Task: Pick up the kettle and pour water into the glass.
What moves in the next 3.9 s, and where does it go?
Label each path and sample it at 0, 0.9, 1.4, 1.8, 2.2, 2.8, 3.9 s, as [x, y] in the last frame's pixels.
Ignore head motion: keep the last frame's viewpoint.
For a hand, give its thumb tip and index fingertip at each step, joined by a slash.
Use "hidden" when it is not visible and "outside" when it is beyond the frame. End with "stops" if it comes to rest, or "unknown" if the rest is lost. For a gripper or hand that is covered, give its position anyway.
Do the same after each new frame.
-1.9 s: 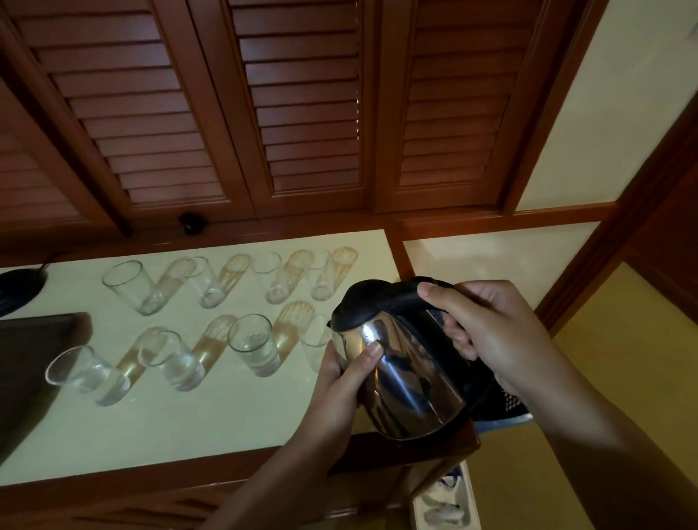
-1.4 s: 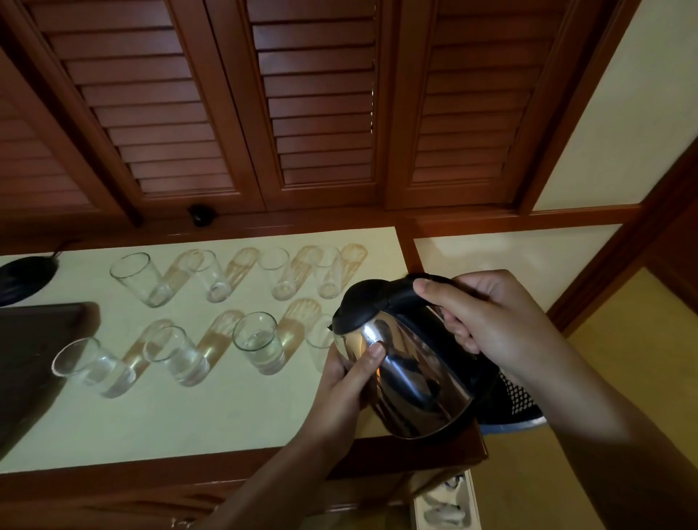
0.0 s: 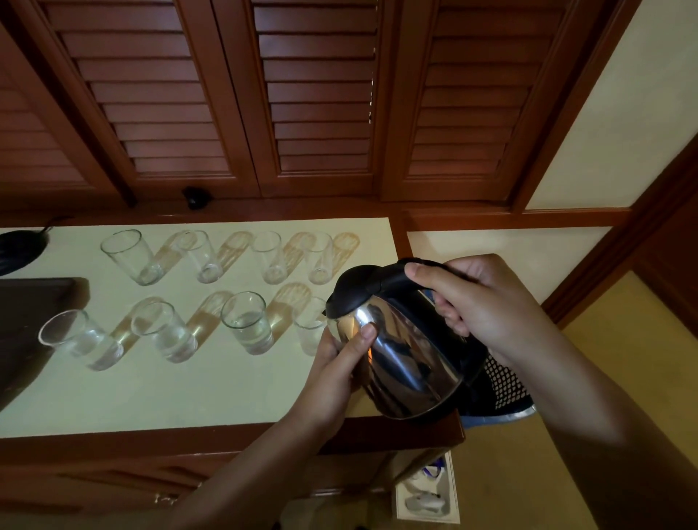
stainless steel electric kettle: [396, 341] [404, 326] [395, 256] [379, 241] [369, 242] [375, 247] [378, 248]
left hand: [382, 326]/[374, 315] [396, 327]/[370, 303] [411, 266]/[373, 247] [394, 242]/[363, 243] [382, 230]/[360, 239] [388, 243]/[372, 247] [386, 237]/[379, 251]
right hand: [406, 266]/[435, 304] [473, 241]/[474, 292] [449, 191]/[443, 223] [413, 179]/[421, 204] [389, 175]/[404, 200] [382, 175]/[392, 194] [380, 176]/[389, 193]

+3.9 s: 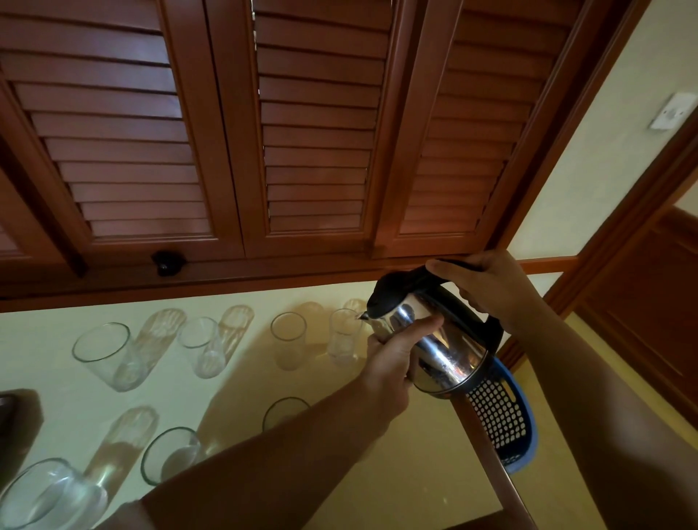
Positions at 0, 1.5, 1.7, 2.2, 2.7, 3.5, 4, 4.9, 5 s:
stainless steel electric kettle: [431, 333] [412, 331] [411, 331] [384, 318] [360, 332] [361, 331] [366, 332] stops
left hand: [444, 324]/[417, 329] [431, 313]/[395, 314] [433, 312]/[396, 314] [400, 310]/[363, 297] [372, 321]/[340, 323] [372, 318]/[358, 333] [375, 323]/[358, 341] [374, 325]/[360, 335] [374, 324]/[363, 333]
right hand: [435, 262]/[441, 278] [430, 251]/[444, 279] [439, 250]/[440, 277] [430, 240]/[425, 277] [379, 252]/[390, 280] [358, 250]/[371, 274] [359, 252]/[380, 279] [356, 253]/[373, 288] [356, 253]/[372, 286]

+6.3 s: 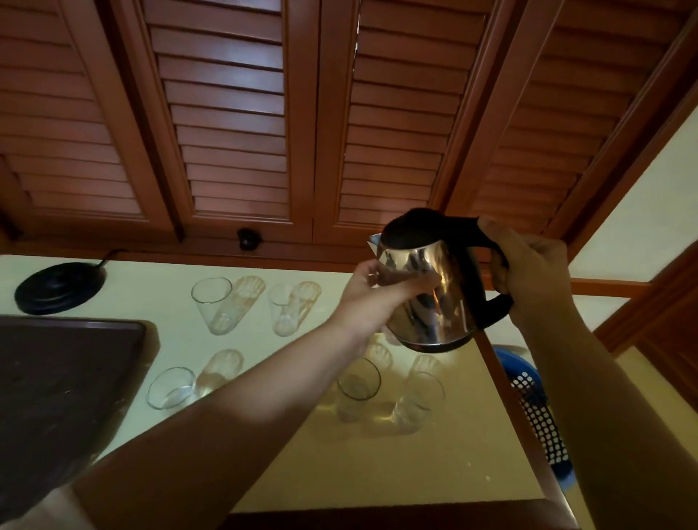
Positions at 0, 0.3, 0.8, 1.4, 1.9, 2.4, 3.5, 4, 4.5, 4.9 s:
stainless steel electric kettle: [432, 281] [396, 277] [357, 278] [345, 279] [343, 278] [344, 280] [346, 288] [323, 278] [248, 268] [238, 280]
left hand: [437, 278]/[402, 269] [392, 268]/[364, 274] [353, 267]/[334, 281] [336, 269]/[330, 282] [334, 268]/[334, 281] [335, 264]/[336, 280] [337, 264]/[340, 285] [317, 282]/[304, 288] [243, 277]/[238, 275] [233, 280]/[235, 287]
right hand: [484, 224]/[492, 250] [439, 212]/[452, 240] [367, 206]/[377, 230] [329, 198]/[343, 224] [320, 199]/[327, 221] [315, 196]/[344, 224] [327, 204]/[360, 236] [356, 203]/[363, 231] [269, 189]/[273, 221] [225, 193]/[233, 219]

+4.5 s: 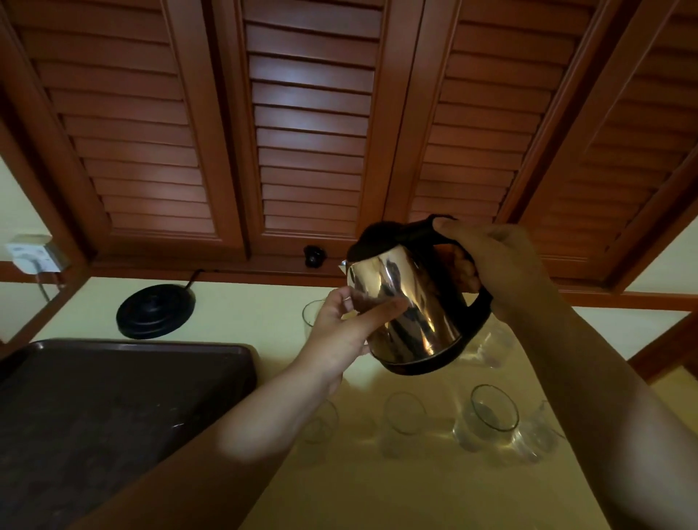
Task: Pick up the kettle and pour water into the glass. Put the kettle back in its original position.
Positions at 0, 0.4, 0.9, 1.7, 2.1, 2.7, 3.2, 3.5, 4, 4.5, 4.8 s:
stainless steel electric kettle: [407, 299] [392, 311] [395, 309] [399, 304] [398, 306] [398, 306] [401, 317] [402, 316] [296, 271] [139, 243] [124, 258]
left hand: [398, 308]/[376, 304] [384, 311]/[366, 314] [385, 307]/[372, 313] [385, 299]/[376, 306] [387, 301]/[380, 309] [386, 300]/[381, 311] [390, 312]/[374, 322] [394, 322]/[367, 321] [290, 291]/[273, 254] [131, 281]/[129, 233] [117, 283]/[114, 246]
right hand: [438, 222]/[455, 256] [388, 226]/[400, 252] [375, 225]/[393, 253] [372, 219]/[392, 248] [370, 219]/[391, 250] [363, 219]/[386, 248] [396, 226]/[400, 248] [438, 241]/[436, 267] [369, 213]/[362, 246] [210, 196]/[195, 219] [195, 220]/[172, 231]

